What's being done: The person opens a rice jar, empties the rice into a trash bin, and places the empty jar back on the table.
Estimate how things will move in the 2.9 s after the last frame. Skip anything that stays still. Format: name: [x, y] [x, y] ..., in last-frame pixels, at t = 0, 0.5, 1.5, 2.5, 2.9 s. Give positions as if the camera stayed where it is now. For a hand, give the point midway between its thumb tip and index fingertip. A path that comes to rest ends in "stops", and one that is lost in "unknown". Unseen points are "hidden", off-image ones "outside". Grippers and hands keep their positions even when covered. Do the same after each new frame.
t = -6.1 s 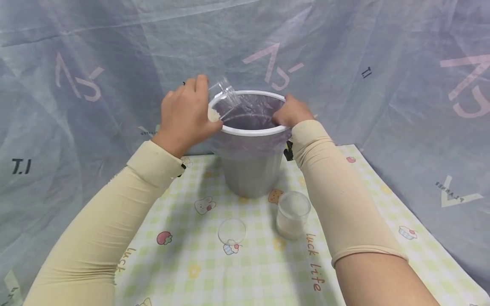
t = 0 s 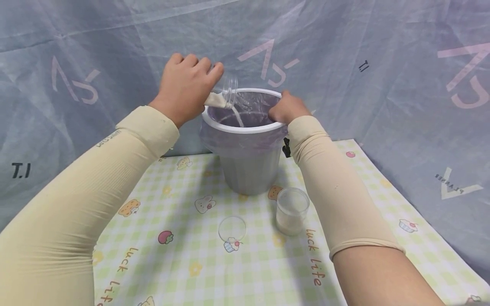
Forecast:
clear open plastic jar: [211, 89] [209, 85] [205, 71] [212, 65] [220, 65]
left hand: [206, 78] [203, 71] [196, 54] [207, 41] [217, 43]

